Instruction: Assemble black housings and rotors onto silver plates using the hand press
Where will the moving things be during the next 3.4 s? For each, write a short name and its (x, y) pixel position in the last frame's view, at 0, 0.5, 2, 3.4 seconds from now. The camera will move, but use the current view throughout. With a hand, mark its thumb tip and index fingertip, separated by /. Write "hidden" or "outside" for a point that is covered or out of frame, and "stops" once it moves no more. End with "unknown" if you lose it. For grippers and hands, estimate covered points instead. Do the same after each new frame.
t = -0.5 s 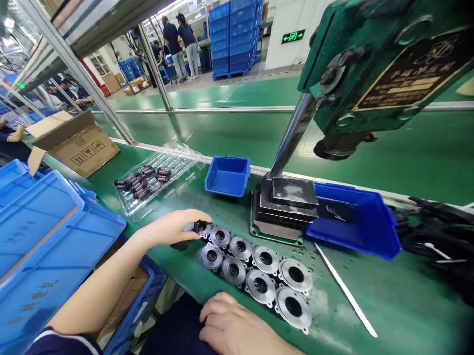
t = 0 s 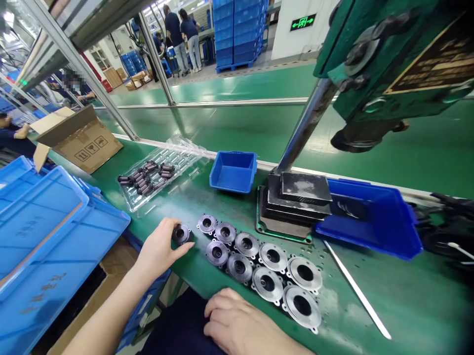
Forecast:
black cylindrical flanged housing: (181, 235) (188, 256) (201, 244) (196, 240)
left hand: (190, 243)/(182, 226) (183, 263)/(201, 251) (193, 251)/(211, 232) (205, 274)/(210, 211)

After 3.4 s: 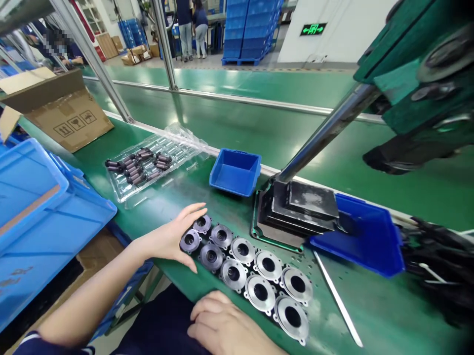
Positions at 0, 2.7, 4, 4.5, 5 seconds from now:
long metal tweezers: (338, 298) (405, 237) (414, 239) (414, 240) (409, 238)
right hand: (191, 340)/(189, 335) (387, 230)/(368, 224) (406, 234)/(381, 232) (405, 235)/(378, 232) (398, 234)/(376, 233)

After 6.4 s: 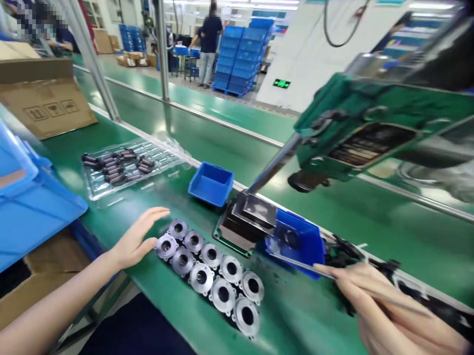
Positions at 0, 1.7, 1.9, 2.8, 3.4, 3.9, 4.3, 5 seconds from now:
long metal tweezers: (341, 280) (206, 237) (204, 236) (279, 251) (328, 262) (322, 259) (325, 257) (269, 267)
left hand: (156, 242)/(168, 215) (166, 257)/(173, 233) (167, 257)/(173, 232) (164, 251)/(174, 229) (160, 242)/(174, 226) (158, 243)/(173, 226) (159, 241)/(169, 219) (179, 260)/(186, 230)
right hand: (335, 281)/(336, 273) (203, 237)/(190, 229) (202, 236)/(189, 228) unknown

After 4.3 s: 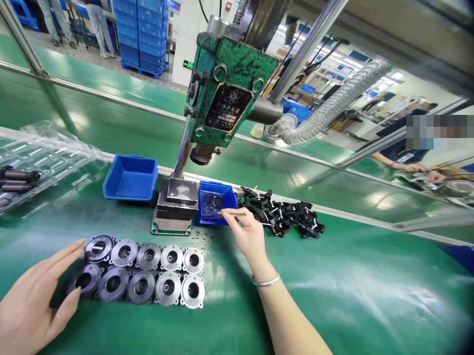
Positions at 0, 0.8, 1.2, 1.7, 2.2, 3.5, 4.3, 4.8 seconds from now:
long metal tweezers: (236, 214) (192, 252) (188, 243) (185, 242) (185, 241) (153, 281) (158, 259) (157, 280)
left hand: (78, 284)/(83, 251) (103, 297)/(103, 256) (99, 297)/(103, 259) (97, 293)/(103, 256) (98, 290)/(105, 254) (106, 298)/(113, 255) (109, 302)/(117, 263) (110, 299)/(118, 263)
right hand: (226, 212)/(222, 216) (194, 252)/(185, 249) (190, 244)/(181, 243) (185, 244)/(176, 244) (184, 243)/(176, 243) (157, 282)/(138, 282) (156, 258)/(139, 259) (164, 280)/(149, 280)

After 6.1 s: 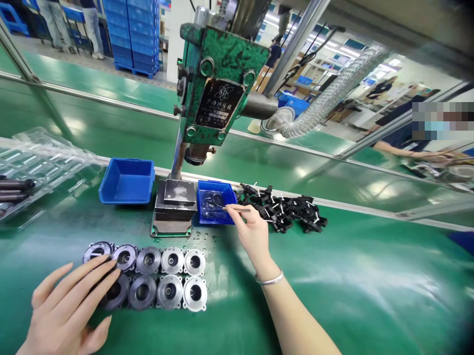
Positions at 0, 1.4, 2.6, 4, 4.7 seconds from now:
long metal tweezers: (234, 209) (183, 262) (230, 219) (214, 258) (207, 287)
left hand: (110, 304)/(120, 273) (141, 316)/(145, 280) (139, 284)/(150, 263) (163, 305)/(172, 276) (164, 307)/(173, 278)
right hand: (230, 210)/(225, 211) (179, 262)/(166, 262) (223, 219)/(220, 218) (211, 257)/(205, 260) (209, 285)/(197, 287)

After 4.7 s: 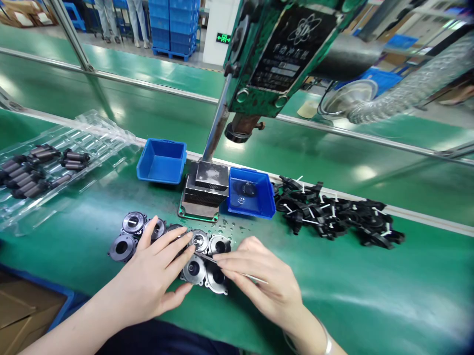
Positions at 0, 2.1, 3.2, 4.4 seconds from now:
long metal tweezers: (233, 269) (262, 245) (271, 196) (282, 192)
right hand: (235, 268)/(223, 266) (257, 247)/(248, 243) (261, 195)/(257, 193) (284, 191)/(280, 190)

